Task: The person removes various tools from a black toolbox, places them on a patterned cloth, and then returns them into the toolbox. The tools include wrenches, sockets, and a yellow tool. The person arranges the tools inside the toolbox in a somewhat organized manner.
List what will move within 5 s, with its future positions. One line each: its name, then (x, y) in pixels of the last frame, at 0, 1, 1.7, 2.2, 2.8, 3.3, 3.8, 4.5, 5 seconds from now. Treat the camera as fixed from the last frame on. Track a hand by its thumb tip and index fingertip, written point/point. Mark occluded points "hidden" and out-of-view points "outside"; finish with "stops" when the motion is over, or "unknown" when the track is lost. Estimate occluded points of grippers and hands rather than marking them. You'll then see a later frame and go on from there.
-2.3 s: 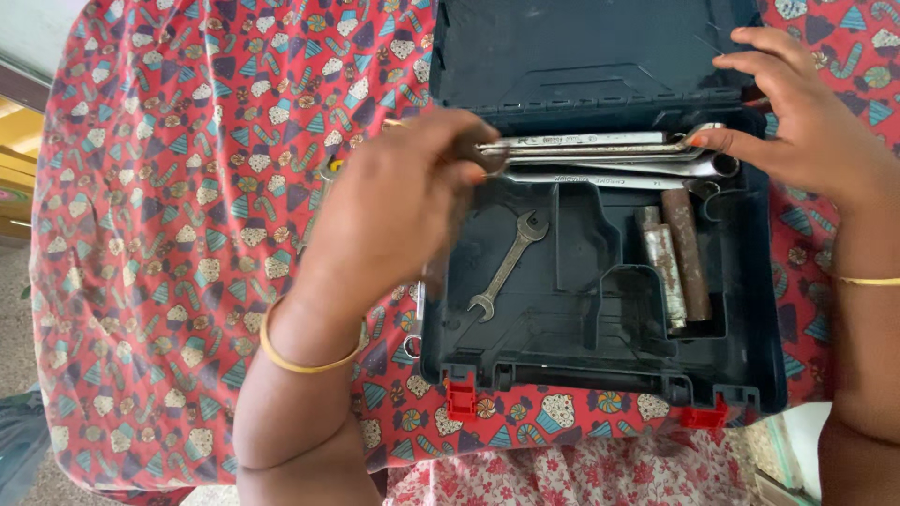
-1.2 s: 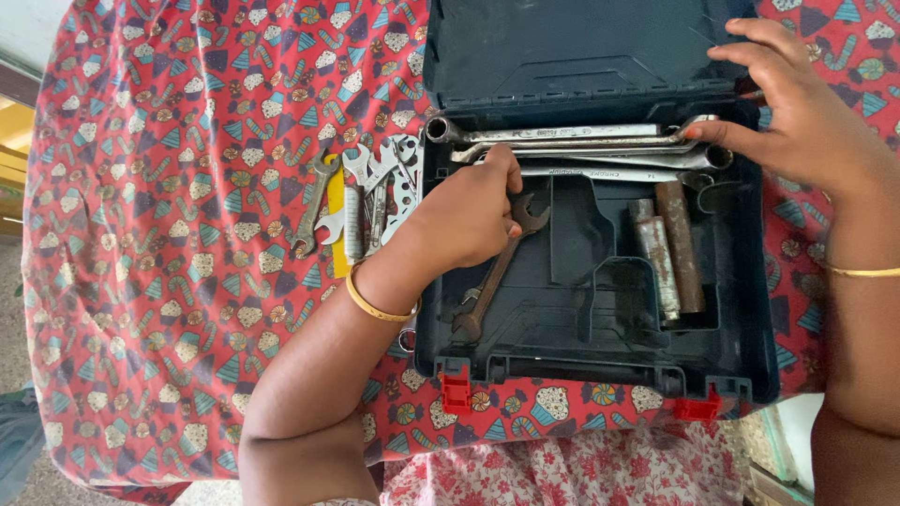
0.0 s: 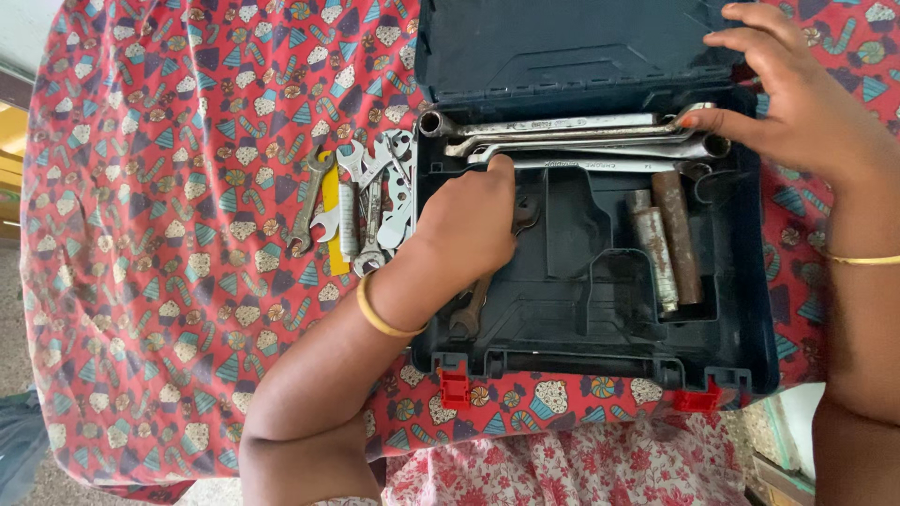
thin metal wrench: hidden hidden (391, 168) (339, 122) (456, 268) stops
long shiny offset ring wrench: (414, 242) (414, 242) (414, 242) (414, 242) (414, 242) (414, 242) (412, 242) (266, 106) (514, 123)
left hand: (505, 238)/(494, 186) (407, 156)/(386, 107) (365, 136)/(326, 96) (313, 92)/(298, 79) (478, 206)/(475, 174) (398, 170)/(398, 137) (403, 172)/(391, 130) (218, 110)/(197, 101) (472, 104)/(445, 68)
right hand: (689, 127)/(714, 40) (687, 125)/(710, 47) (682, 119)/(704, 62) (684, 123)/(702, 62) (684, 120)/(702, 65) (687, 116)/(709, 63) (685, 116)/(704, 62) (695, 172)/(690, 59) (685, 151)/(697, 52)

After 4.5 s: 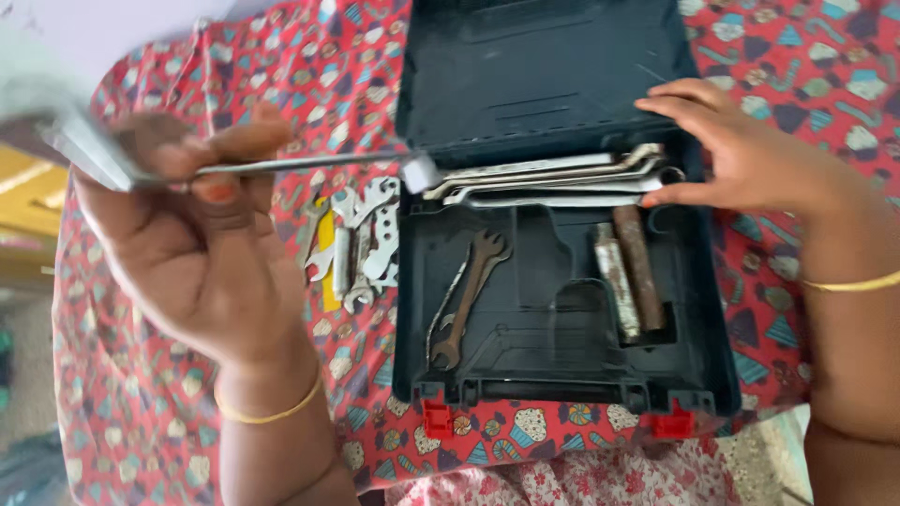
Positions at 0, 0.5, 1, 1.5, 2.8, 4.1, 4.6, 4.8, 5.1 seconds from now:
long shiny offset ring wrench: (267, 166) (487, 168) (510, 199) (483, 179) (549, 169) (549, 180) (553, 191) stops
flat multi-hole wrench: (436, 194) (436, 194) (436, 194) (436, 194) (436, 194) (436, 194) (436, 194) (436, 194) (421, 218)
left hand: (229, 171)/(213, 165) (450, 153)/(426, 123) (445, 194)/(426, 179) (434, 191)/(420, 174) (380, 203)/(367, 157) (405, 208)/(420, 179) (395, 209)/(380, 174) (402, 208)/(386, 174) (400, 202)/(386, 158)
right hand: (659, 206)/(644, 108) (647, 188)/(650, 103) (733, 102)/(737, 97) (707, 112)/(698, 110) (617, 190)/(597, 169) (617, 194)/(603, 166) unknown

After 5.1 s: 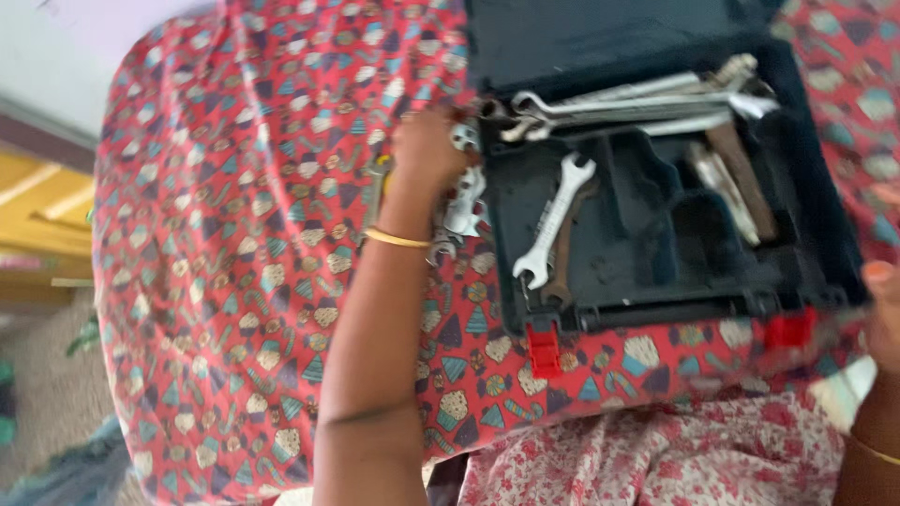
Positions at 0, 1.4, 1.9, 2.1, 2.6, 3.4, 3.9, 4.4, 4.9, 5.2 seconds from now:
flat multi-hole wrench: (468, 190) (555, 231) (570, 237) stops
flat wrench with rounded handle tip: (458, 211) (458, 211) (458, 211) (458, 211) (485, 229) (512, 143) (551, 192) stops
tarnished rusty open-end wrench: hidden hidden (422, 197) hidden hidden hidden hidden (450, 214) (543, 139) (580, 189)
left hand: (472, 153)/(456, 111) (551, 158)/(543, 117) (438, 148)/(420, 108) (481, 249)/(481, 153) (487, 238)/(477, 156) (508, 121)/(492, 89) (468, 128)/(442, 97) (456, 164)/(430, 140) (517, 133)/(525, 115) (582, 168)/(575, 154)
right hand: (829, 267)/outside (765, 352)/(869, 323) unknown

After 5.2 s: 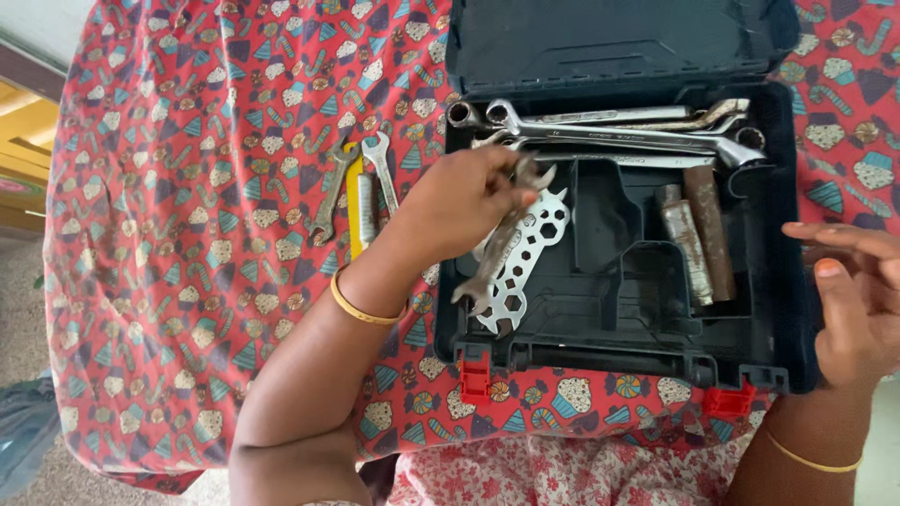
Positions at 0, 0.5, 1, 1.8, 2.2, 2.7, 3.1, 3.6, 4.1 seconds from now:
tarnished rusty open-end wrench: (503, 236) (484, 250) stops
slim silver open-end wrench: (387, 183) (387, 183) (398, 213) (492, 204) (511, 248) (527, 264) stops
ribbed silver tube socket: (366, 208) (366, 208) (366, 208) (366, 208) (366, 208) (366, 220) (438, 197) (498, 215) (498, 215)
dull grey open-end wrench: (333, 191) (333, 191) (333, 191) (333, 191) (333, 191) hidden hidden hidden (349, 171)
left hand: (535, 194)/(532, 175) (382, 119)/(360, 99) (387, 139)/(370, 127) (496, 123)/(503, 110) (520, 187)/(526, 158) (384, 273)/(394, 154) (456, 267)/(421, 112) (395, 229)/(369, 120) (367, 203)/(339, 124)
right hand: (825, 258)/(827, 249) (831, 262)/(819, 258) (824, 358)/(823, 337) (519, 400)/(513, 382) (521, 399)/(515, 386) (522, 405)/(519, 387) (519, 396)/(516, 381) (522, 393)/(519, 381) (523, 387)/(523, 378)

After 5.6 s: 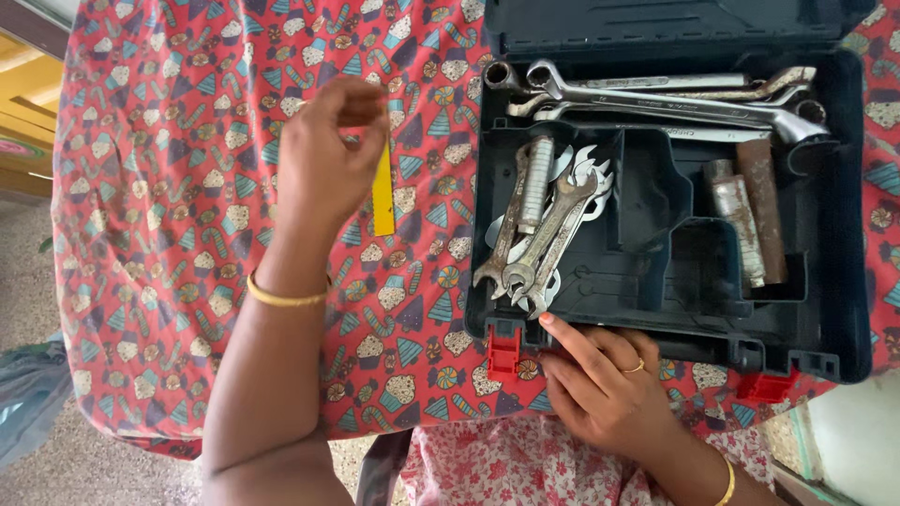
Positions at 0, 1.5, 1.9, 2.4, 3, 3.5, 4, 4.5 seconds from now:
long shiny offset ring wrench: (672, 103) (672, 103) (672, 103) (716, 108) hidden hidden hidden hidden
flat yellow tool: (382, 176) (541, 252) stops
bunch of long ring wrenches: (658, 101) (658, 101) (630, 94) (659, 89) (743, 19) (399, 31) (409, 140) (465, 131)
left hand: (392, 127)/(381, 98) (684, 131)/(719, 68) (684, 118)/(726, 74) (681, 147)/(746, 71) (736, 39)/outside outside (367, 69)/(356, 48) (422, 48)/(422, 28)
right hand: (549, 373)/(550, 363) (657, 363)/(660, 354) (813, 313)/outside (806, 316)/outside (792, 319)/outside (800, 316)/outside (783, 327)/outside (768, 374)/outside

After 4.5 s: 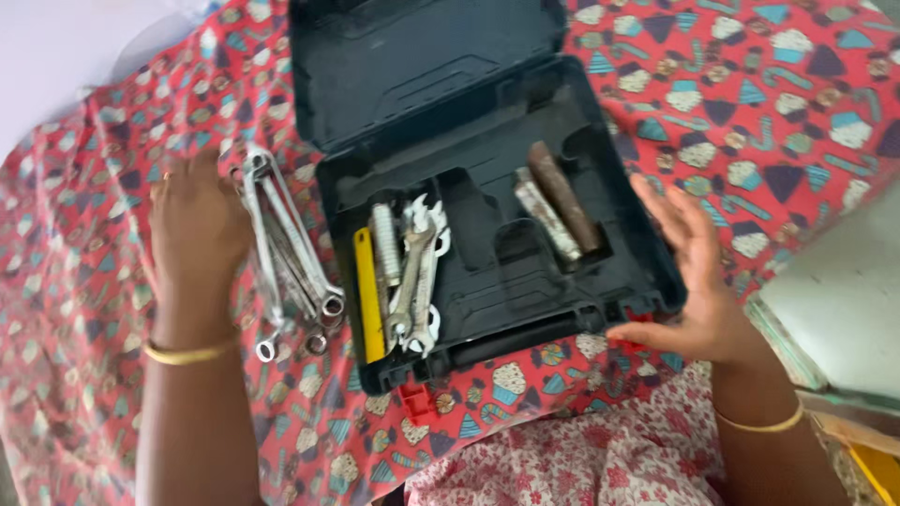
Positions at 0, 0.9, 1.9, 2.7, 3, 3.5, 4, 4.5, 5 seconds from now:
dull grey open-end wrench: (409, 278) (409, 278) (409, 278) (409, 278) (421, 241) (428, 234) (420, 243) (386, 237) hidden
pair of rusty tube sockets: (557, 207) (551, 228) (537, 152) (281, 233) stops
left hand: (243, 177)/(240, 161) (572, 176)/(522, 131) (552, 95)/(503, 43) (287, 197)/(222, 155) (441, 321)/(455, 295) (429, 289)/(427, 279) (418, 294)/(427, 291) (415, 285)/(414, 279) (410, 275)/(405, 269)
right hand: (611, 337)/(678, 187) (601, 333)/(664, 200) (598, 332)/(645, 210) (612, 332)/(651, 197) (619, 336)/(654, 203) (621, 337)/(640, 217) stops

